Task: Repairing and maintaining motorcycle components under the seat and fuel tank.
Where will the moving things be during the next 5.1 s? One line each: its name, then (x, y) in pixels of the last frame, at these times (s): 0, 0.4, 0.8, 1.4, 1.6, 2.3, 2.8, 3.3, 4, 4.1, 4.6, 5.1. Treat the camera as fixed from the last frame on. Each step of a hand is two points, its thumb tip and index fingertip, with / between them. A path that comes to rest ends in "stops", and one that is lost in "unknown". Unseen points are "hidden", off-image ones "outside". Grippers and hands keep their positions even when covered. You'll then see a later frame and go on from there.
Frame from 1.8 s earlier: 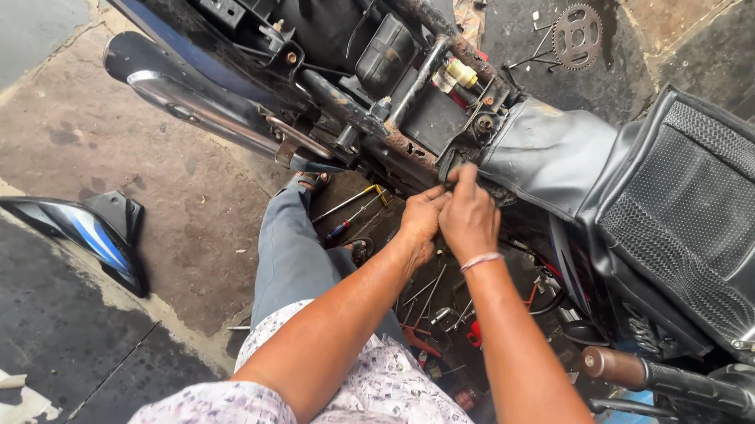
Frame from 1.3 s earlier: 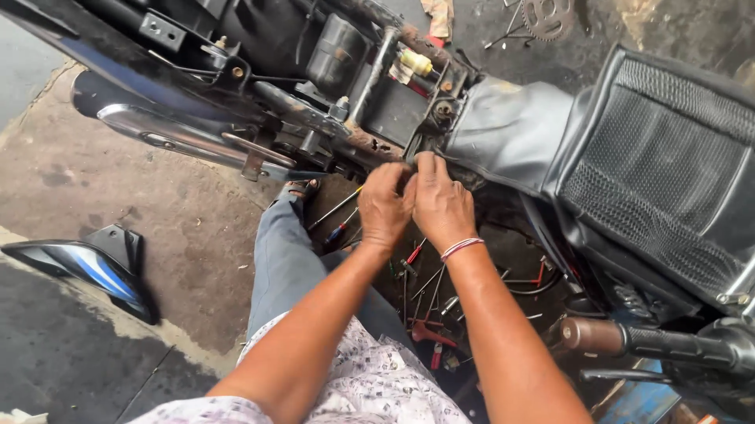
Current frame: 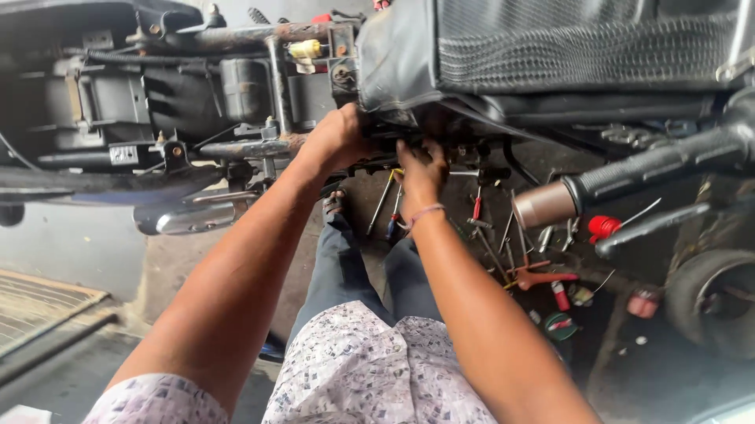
black rubber strip: (383, 137) (367, 129) (357, 131) (370, 140) (367, 134) (379, 136) (377, 130) (376, 131) (374, 131) (374, 131) (365, 127) (362, 126)
left hand: (370, 149)/(366, 130) (358, 146)/(363, 127) (351, 141)/(359, 115) (363, 148)/(363, 139) (366, 155)/(368, 148) (378, 148)/(373, 137) (390, 154)/(379, 132) (376, 140)/(372, 118) (385, 153)/(378, 140) (384, 151)/(373, 139) (375, 146)/(372, 140) (373, 150)/(373, 128)
right hand: (401, 146)/(414, 140) (379, 130)/(380, 122) (375, 161)/(376, 121) (388, 151)/(391, 143) (380, 141)/(382, 141) (394, 137)/(399, 127) (393, 138)/(398, 134) (391, 136)/(395, 123) (389, 136)/(389, 125) (387, 137)/(389, 126) (382, 133)/(372, 138) (393, 134)/(383, 122)

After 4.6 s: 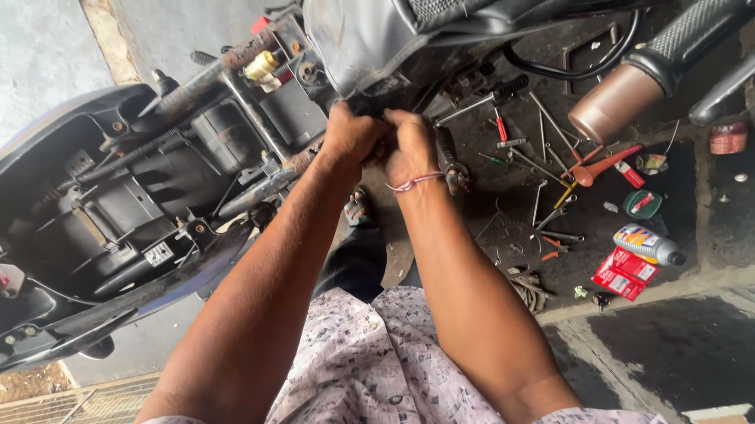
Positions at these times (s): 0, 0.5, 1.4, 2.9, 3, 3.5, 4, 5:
left hand: (389, 123)/(382, 118) (390, 128)/(377, 106) (388, 135)/(380, 111) (393, 134)/(381, 99) (392, 136)/(380, 100) (397, 137)/(379, 104) (401, 137)/(383, 108) (382, 153)/(364, 92)
right hand: (386, 105)/(380, 115) (398, 100)/(382, 93) (387, 110)/(384, 97) (393, 103)/(385, 94) (393, 104)/(386, 95) (390, 114)/(389, 95) (400, 112)/(389, 96) (392, 102)/(389, 94)

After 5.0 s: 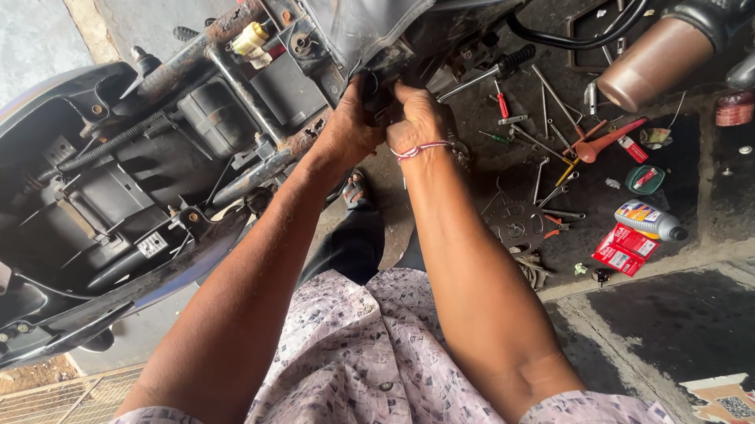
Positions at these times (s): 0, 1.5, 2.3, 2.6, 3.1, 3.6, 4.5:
black rubber strip: (373, 94) (416, 116) (402, 125) (390, 118) (380, 122) (368, 126) (351, 117)
left hand: (387, 132)/(367, 67) (430, 114)/(437, 116) (413, 146)/(410, 158) (388, 142)/(390, 137) (357, 161)/(355, 158) (358, 109)/(345, 81) (322, 111)/(315, 79)
right hand: (395, 77)/(392, 69) (470, 179)/(454, 166) (404, 110)/(393, 107) (398, 107)/(392, 100) (405, 119)/(392, 115) (383, 179)/(373, 159) (350, 111)/(353, 96)

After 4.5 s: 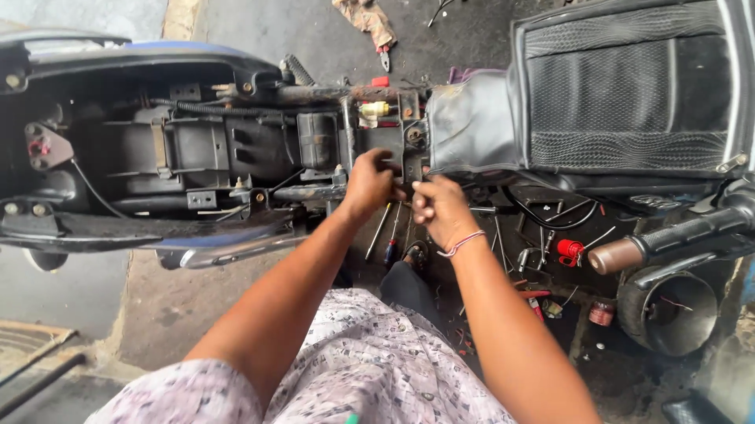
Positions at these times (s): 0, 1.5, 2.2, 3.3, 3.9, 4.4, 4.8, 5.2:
black rubber strip: (407, 188) (417, 180) (414, 180) (426, 185) (415, 175) (420, 180) (410, 180) (420, 187)
left hand: (387, 173)/(391, 151) (407, 175)/(390, 140) (404, 181)/(390, 172) (415, 183)/(410, 177) (416, 176)/(416, 169) (425, 172)/(419, 173) (413, 175)/(407, 173) (411, 173)/(409, 168)
right hand: (415, 186)/(418, 177) (415, 190)/(417, 171) (416, 197)/(422, 171) (439, 190)/(441, 189) (413, 180)/(421, 168) (414, 182)/(416, 169) (409, 188)/(417, 179) (423, 196)/(430, 202)

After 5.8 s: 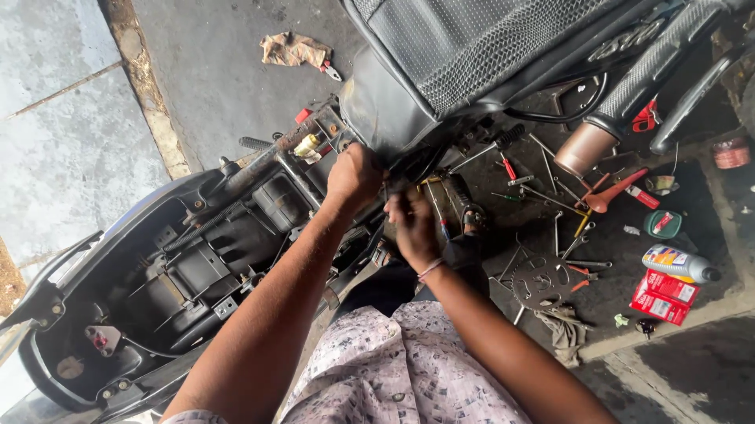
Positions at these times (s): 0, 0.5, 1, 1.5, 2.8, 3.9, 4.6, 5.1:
black rubber strip: (386, 188) (379, 201) (387, 159) (382, 173) (384, 178) hidden hidden hidden
left hand: (385, 171)/(375, 170) (376, 168)/(371, 167) (368, 171)/(367, 163) (374, 169)/(369, 161) (388, 150)/(373, 152) (490, 125)/(464, 134) outside outside
right hand: (392, 195)/(389, 205) (377, 218)/(381, 218) (407, 162)/(409, 163) (384, 176)/(379, 169) (391, 195)/(391, 184) (398, 172)/(398, 161) (711, 301)/(711, 287) (701, 301)/(706, 290)

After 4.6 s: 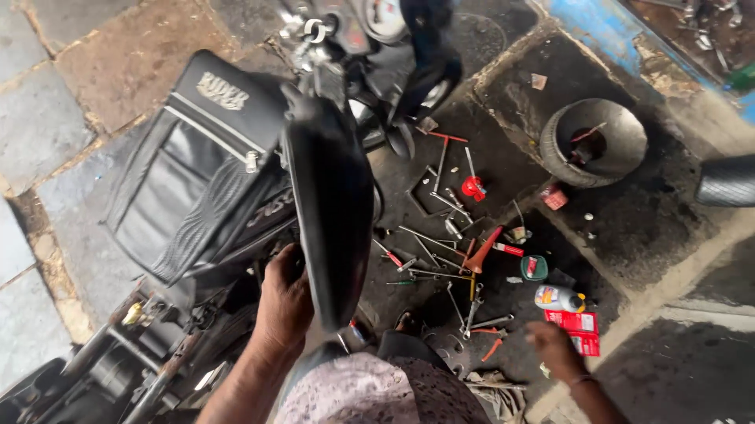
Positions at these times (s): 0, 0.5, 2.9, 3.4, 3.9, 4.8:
left hand: (324, 256)/(324, 248) (409, 181)/(412, 191) (237, 116)/(228, 117) (247, 107)/(217, 104) (272, 139)/(254, 142) (340, 153)/(324, 165)
right hand: (525, 337)/(522, 324) (506, 342)/(508, 330) (232, 137)/(230, 130) (378, 91)/(381, 87) (351, 121)/(355, 118) (348, 152)/(346, 148)

